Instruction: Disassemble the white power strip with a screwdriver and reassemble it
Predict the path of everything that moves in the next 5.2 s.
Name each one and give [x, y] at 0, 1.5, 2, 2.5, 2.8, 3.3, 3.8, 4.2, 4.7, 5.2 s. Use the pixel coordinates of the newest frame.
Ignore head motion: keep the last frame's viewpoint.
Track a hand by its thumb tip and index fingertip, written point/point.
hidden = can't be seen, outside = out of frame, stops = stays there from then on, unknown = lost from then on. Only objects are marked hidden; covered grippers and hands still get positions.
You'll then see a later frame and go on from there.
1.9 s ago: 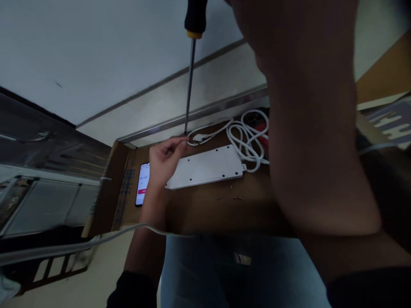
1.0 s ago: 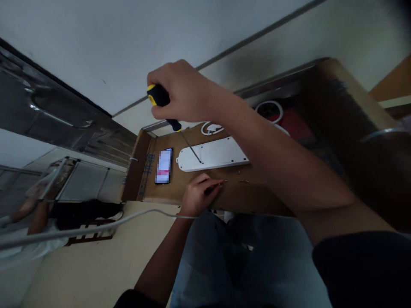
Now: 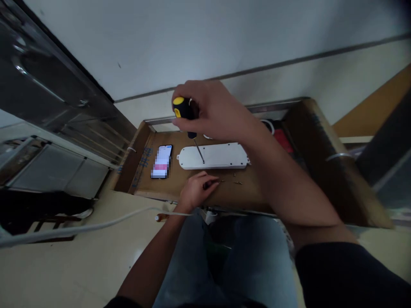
black and yellow screwdriver: [189, 124] [188, 158] [193, 143] [197, 132] [199, 127] [198, 132] [199, 128] [192, 132] [196, 129] [198, 130]
left hand: [217, 183]/[219, 179] [204, 165]/[203, 160] [206, 165]/[203, 160] [205, 166]/[203, 162] [206, 165]/[204, 161] [202, 162]/[204, 161] [204, 164]/[203, 161] [201, 161]/[204, 160] [201, 161]/[203, 159] [202, 162]/[195, 150]
right hand: [178, 121]/[183, 113] [172, 162]/[178, 150] unknown

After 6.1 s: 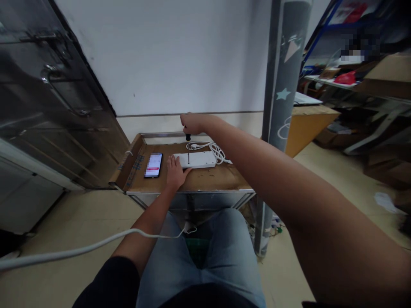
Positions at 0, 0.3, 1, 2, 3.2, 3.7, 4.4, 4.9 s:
black and yellow screwdriver: [188, 137] [187, 137] [188, 136] [185, 138] [188, 129] stops
left hand: [190, 167]/[177, 157] [188, 166]/[178, 158] [185, 168]/[181, 158] [189, 169]/[178, 158] [188, 132]/[190, 135] [193, 139]/[193, 139] [193, 139]/[191, 137] [189, 135]/[189, 138]
right hand: [181, 133]/[183, 125] [174, 130]/[182, 126] [180, 132]/[184, 125] [176, 130]/[182, 128] [186, 129]/[185, 123] [186, 131]/[187, 129] [184, 136]/[190, 133] [187, 135]/[189, 132]

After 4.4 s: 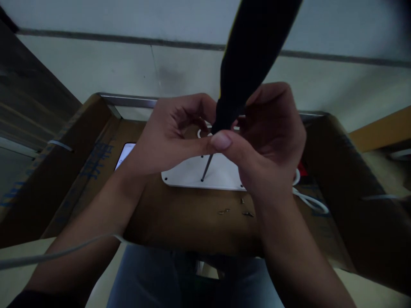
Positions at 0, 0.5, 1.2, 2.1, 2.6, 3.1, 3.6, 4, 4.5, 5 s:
black and yellow screwdriver: [239, 81] [243, 91] [242, 97] [243, 107] [240, 104] [238, 103] [238, 107] [223, 109] [239, 120] [232, 115]
left hand: [243, 144]/[231, 134] [227, 125]/[221, 134] [225, 137]/[223, 144] [246, 156]/[222, 153] [232, 162]/[229, 152] [232, 163]/[217, 152] [254, 124]/[244, 99] [270, 131]/[251, 115] [234, 162]/[248, 154] [230, 155]/[230, 150]
right hand: [209, 133]/[234, 117] [223, 126]/[233, 110] [220, 133]/[215, 120] [216, 151]/[228, 100] [222, 147]/[201, 118] [213, 144]/[216, 129] [214, 138]/[218, 126] [221, 140]/[196, 122] [268, 113]/[209, 102] [249, 122]/[242, 117]

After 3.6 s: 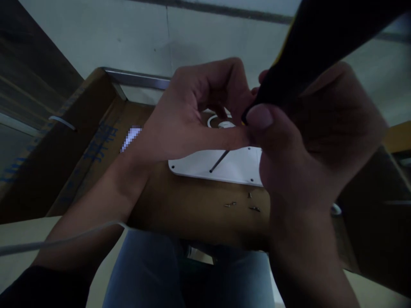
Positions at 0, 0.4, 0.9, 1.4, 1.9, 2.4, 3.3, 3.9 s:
black and yellow screwdriver: [292, 73] [270, 75] [294, 89] [281, 84] [290, 93] [273, 111] [266, 118] [375, 75]
right hand: [248, 117]/[254, 101] [257, 119]/[230, 93] unknown

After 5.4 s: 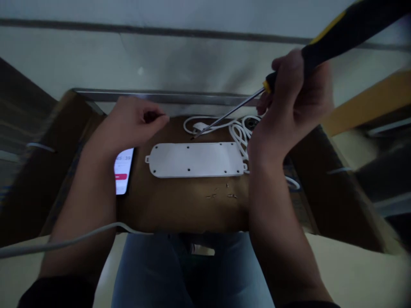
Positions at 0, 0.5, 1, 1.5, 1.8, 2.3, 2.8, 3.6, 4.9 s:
black and yellow screwdriver: [299, 64] [191, 91] [115, 68] [120, 64] [124, 58] [121, 75] [111, 63] [92, 49] [117, 55]
small metal screw: [195, 137] [138, 150] [124, 151] hidden hidden hidden hidden hidden hidden
right hand: [297, 53]/[273, 88] [173, 106]/[180, 103] [103, 100]/[117, 79] [110, 112]/[127, 88] [98, 93]/[107, 56] [70, 10]/outside outside/[69, 11] [54, 60]/[108, 39] [122, 92]/[131, 82]

